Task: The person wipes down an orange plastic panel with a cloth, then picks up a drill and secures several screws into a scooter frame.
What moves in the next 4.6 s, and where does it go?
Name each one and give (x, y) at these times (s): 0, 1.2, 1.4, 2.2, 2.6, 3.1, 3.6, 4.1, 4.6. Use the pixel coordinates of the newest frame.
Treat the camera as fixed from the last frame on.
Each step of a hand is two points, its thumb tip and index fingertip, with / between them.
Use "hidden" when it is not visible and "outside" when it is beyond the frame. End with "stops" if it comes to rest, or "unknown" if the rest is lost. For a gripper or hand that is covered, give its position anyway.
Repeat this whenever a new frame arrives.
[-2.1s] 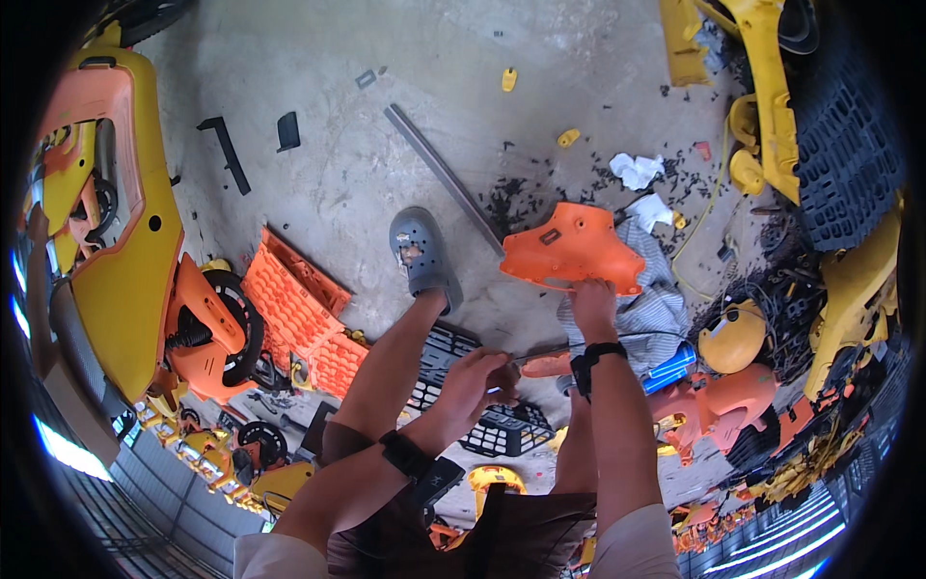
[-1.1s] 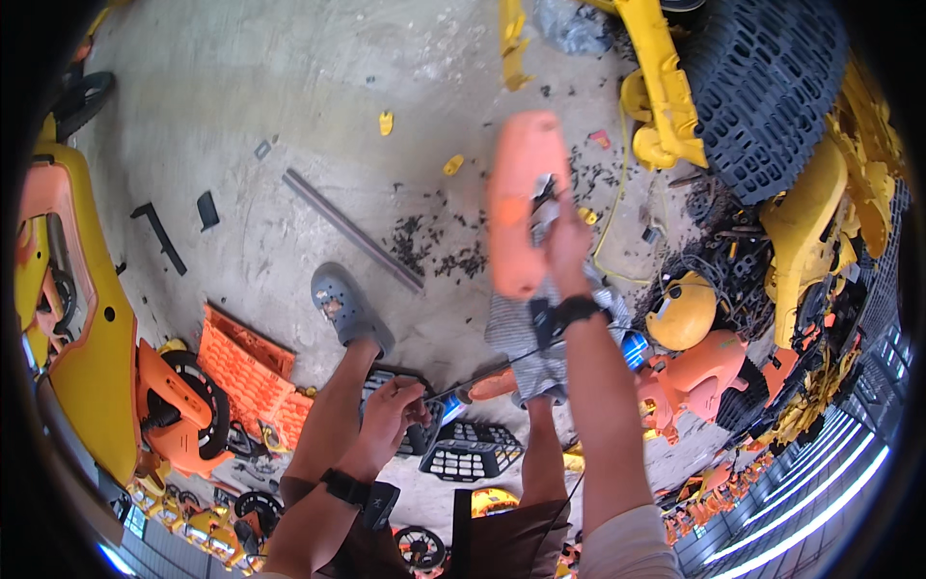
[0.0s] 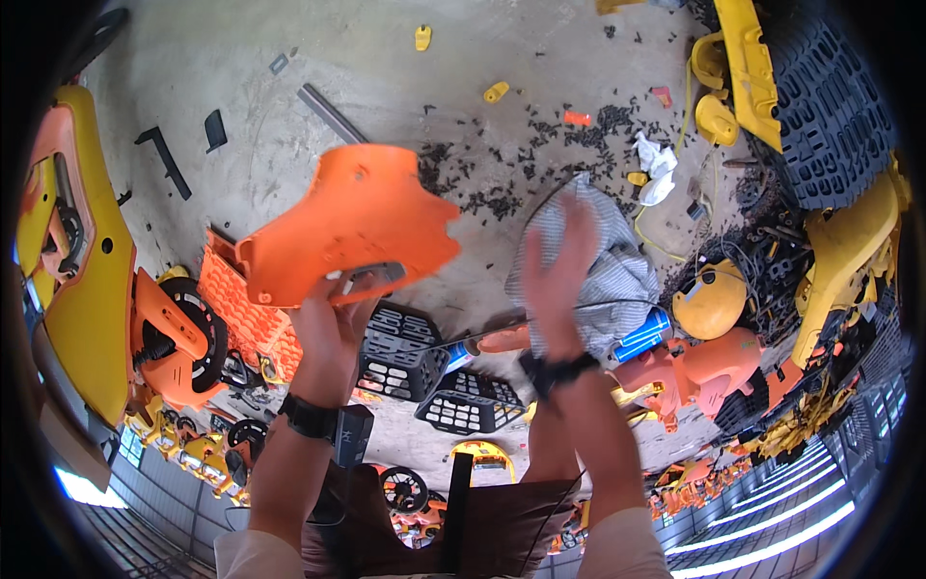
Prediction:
orange plastic panel: (354, 224) (398, 208) (414, 224) (499, 232) (644, 284) (605, 271) (666, 243) (727, 275) (769, 306)
grey striped woven sack: (600, 275) (591, 285) (584, 292) (672, 279) (679, 305) (691, 312) (656, 285) (622, 244) (604, 262)
left hand: (335, 276)/(335, 253) (351, 263)/(344, 238) (359, 269)/(355, 245) (430, 285)/(434, 242) (636, 294)/(623, 237) (576, 280)/(552, 220) (636, 253)/(625, 203) (657, 275)/(711, 240) (714, 296)/(764, 269)
right hand: (530, 231)/(564, 201) (645, 250)/(644, 250) (626, 349)/(630, 348) (632, 272)/(682, 260) (599, 355)/(662, 318) (652, 352)/(669, 335) (572, 339)/(613, 298) (609, 278)/(606, 271) (602, 277)/(604, 263)

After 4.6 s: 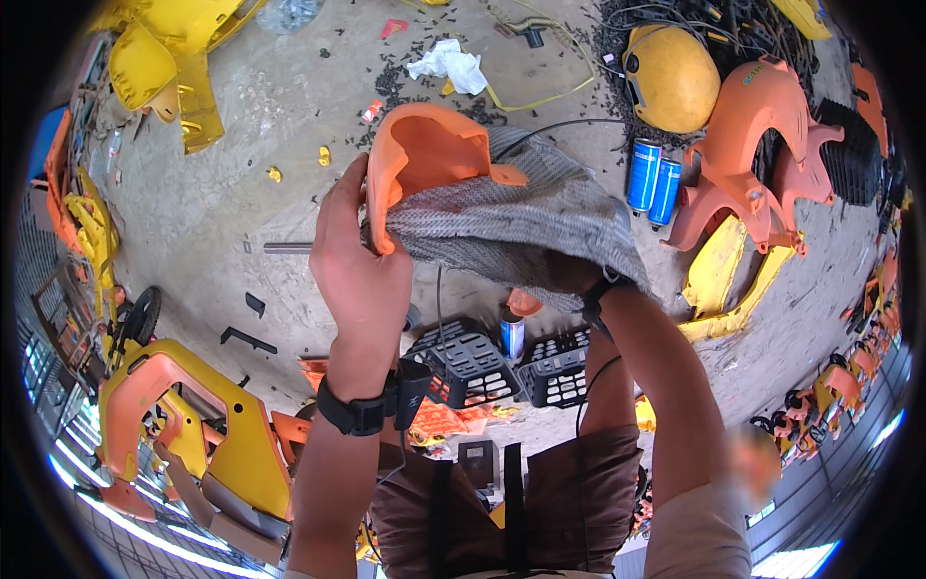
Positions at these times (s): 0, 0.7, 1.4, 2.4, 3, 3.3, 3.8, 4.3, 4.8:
orange plastic panel: (427, 156) (436, 287) (325, 301) (332, 403) (341, 451) (332, 452) (363, 443) (334, 433) (267, 433)
grey striped woven sack: (521, 220) (520, 219) (512, 234) (512, 222) (530, 238) (555, 279) (508, 275) stops
handful of black screws: hidden hidden hidden hidden hidden (589, 358) (533, 395) (469, 431) (403, 462)
left hand: (373, 226)/(366, 166) (419, 334)/(385, 290) (313, 338)/(292, 328) (295, 425)/(283, 408) (312, 475)/(300, 459) (302, 485)/(290, 458) (332, 481)/(318, 452) (313, 479)/(298, 453) (252, 486)/(245, 464)
right hand: (521, 235)/(520, 222) (504, 226)/(504, 212) (509, 233)/(511, 218) (509, 182)/(512, 170) (578, 264)/(565, 258) (586, 336)/(573, 324) (472, 429)/(489, 419) (472, 370)/(493, 372) (391, 440)/(401, 455)

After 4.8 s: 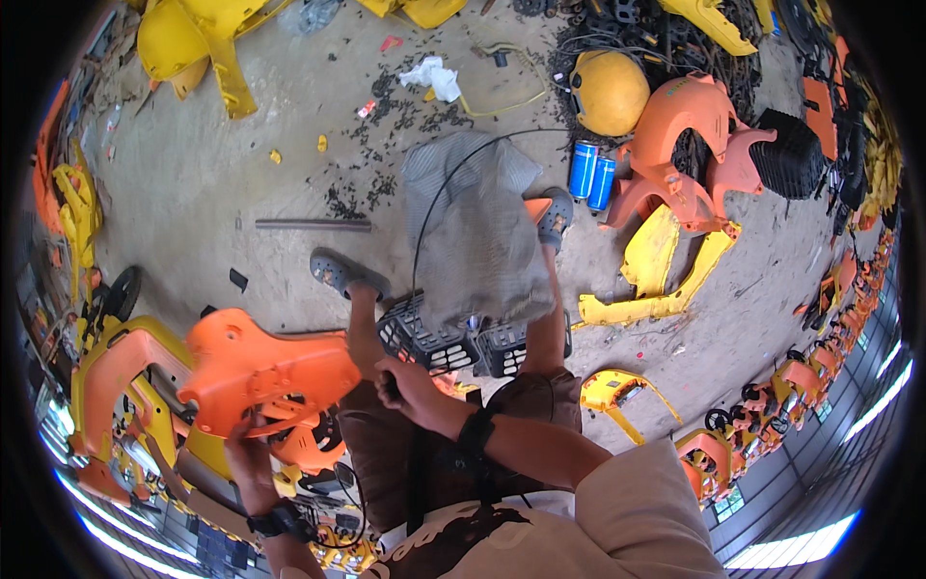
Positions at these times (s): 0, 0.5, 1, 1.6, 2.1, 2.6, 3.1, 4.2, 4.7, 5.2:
orange plastic panel: (263, 372) (234, 397) (242, 414) (250, 431) (277, 419) (313, 313) (318, 235) (302, 241) (303, 240) (306, 235)
handful of black screws: (388, 385) (328, 414) (266, 504) (290, 450) (324, 417) (325, 311) (326, 229) (307, 236) stops
left hand: (246, 424)/(240, 404) (234, 451)/(225, 428) (261, 470)/(249, 435) (282, 480)/(270, 451) (301, 468)/(287, 437) (313, 364)/(311, 345) (313, 275)/(313, 260) (298, 279)/(294, 268) stops
right hand: (378, 365)/(386, 378) (340, 384)/(302, 389) (251, 503)/(232, 464) (273, 430)/(257, 422) (304, 402)/(304, 393) (440, 203)/(438, 196) (394, 108)/(387, 85) (373, 184)/(368, 163) (390, 168)/(388, 144) (402, 168)/(398, 161)

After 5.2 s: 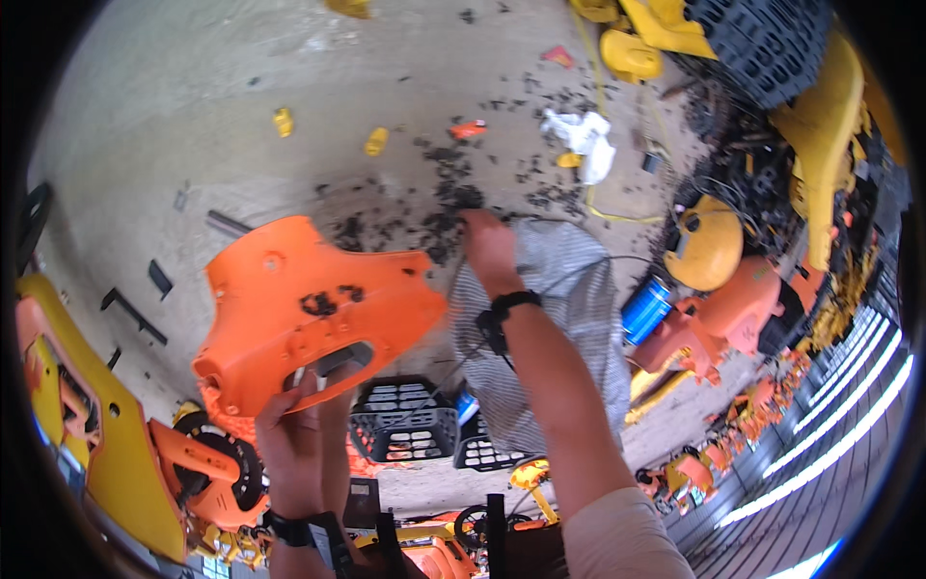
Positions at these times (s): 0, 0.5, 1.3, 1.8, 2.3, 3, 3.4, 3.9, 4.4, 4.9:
orange plastic panel: (308, 308) (315, 308) (296, 307) (302, 311) (301, 314) (334, 329) (348, 329) (285, 320) stops
handful of black screws: (320, 304) (328, 301) (307, 300) (311, 307) (312, 311) (357, 325) (354, 329) (288, 319) stops
handful of black screws: (459, 200) (459, 200) (459, 200) (436, 231) (434, 244) (395, 334) hidden hidden hidden hidden
left hand: (290, 395)/(279, 355) (298, 396)/(285, 349) (283, 399)/(272, 354) (285, 400)/(274, 356) (287, 399)/(270, 358) (334, 399)/(323, 361) (340, 401)/(331, 364) (276, 402)/(264, 366) stops
right hand: (463, 227)/(463, 215) (479, 223)/(478, 207) (421, 266)/(433, 204) (435, 255)/(429, 235) (435, 251)/(438, 232) (390, 352)/(386, 324) (502, 324)/(496, 295) (428, 268)/(440, 217) (426, 263)/(418, 251) (436, 257)/(443, 246)

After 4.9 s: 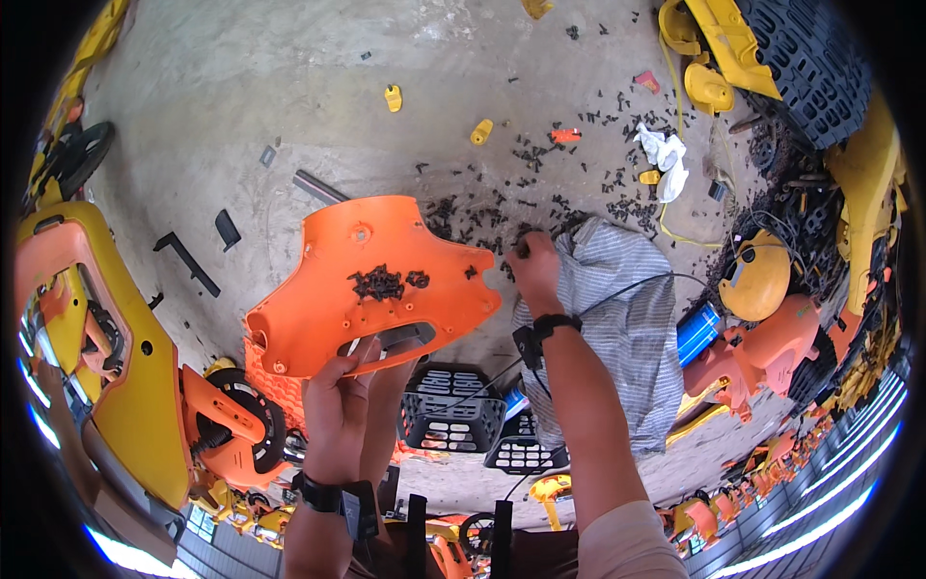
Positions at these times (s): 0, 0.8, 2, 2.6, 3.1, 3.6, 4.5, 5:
orange plastic panel: (370, 284) (254, 511) outside outside outside outside outside (471, 543)
handful of black screws: (378, 284) (346, 431) (477, 548) (543, 528) (555, 539) (533, 563) (498, 560) (455, 517)
left hand: (351, 358)/(340, 325) (319, 497)/(314, 466) (538, 576)/(530, 562) (585, 565)/(573, 533) (588, 565)/(585, 549) (551, 578)/(552, 566) (514, 568)/(512, 563) (470, 526)/(468, 521)
right hand: (514, 252)/(522, 243) outside/(471, 577) (77, 314)/(83, 300) (223, 510)/(229, 502) (316, 530)/(317, 520) (353, 553)/(354, 544) outside (428, 561)/(431, 558)

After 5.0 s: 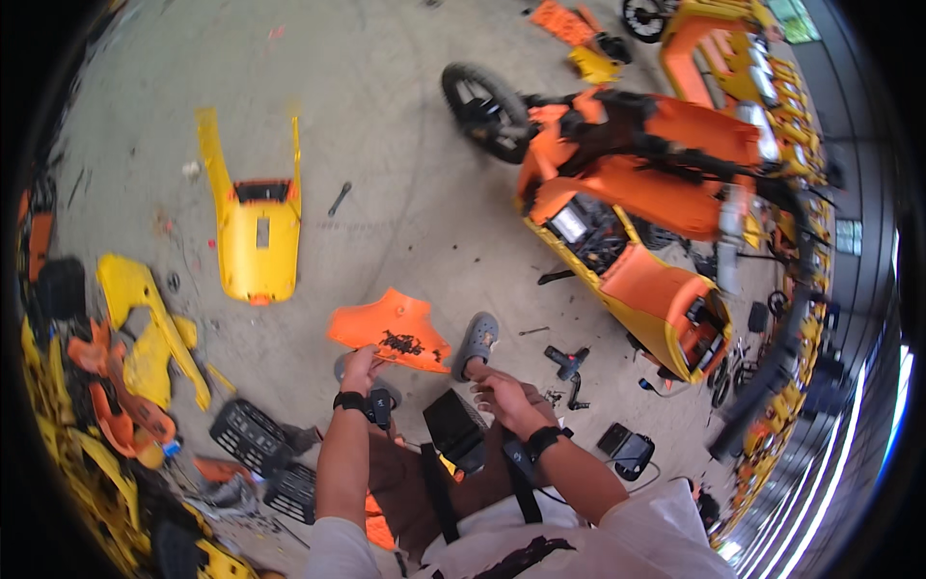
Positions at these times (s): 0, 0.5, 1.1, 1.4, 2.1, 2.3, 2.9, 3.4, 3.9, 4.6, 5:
orange plastic panel: (389, 331) (403, 329) (425, 345) stops
handful of black screws: (402, 343) (411, 336) (419, 331) (419, 331) hidden hidden hidden hidden hidden hidden hidden
blue cordless drill: (567, 360) (567, 360) (567, 360) (567, 360) (567, 360) (567, 360) (568, 366) (588, 403) (550, 448) (473, 432) (502, 403)
left hand: (374, 346)/(378, 343) (386, 342)/(390, 341) (408, 331)/(408, 329) (410, 333)/(415, 330) (384, 338)/(387, 333) (380, 357)/(383, 351) (387, 400)/(389, 394) (485, 420)/(485, 410) (511, 412)/(516, 396) (436, 403)/(427, 381) (447, 407)/(439, 388)
right hand: (483, 381)/(473, 380) (459, 353)/(450, 351) (502, 357)/(491, 355) (600, 379)/(594, 377) (513, 400)/(509, 400) (519, 382)/(512, 382) (552, 353)/(539, 358) (557, 402)/(549, 398) (514, 434)/(542, 424) (446, 405)/(443, 392) (456, 410)/(457, 402)

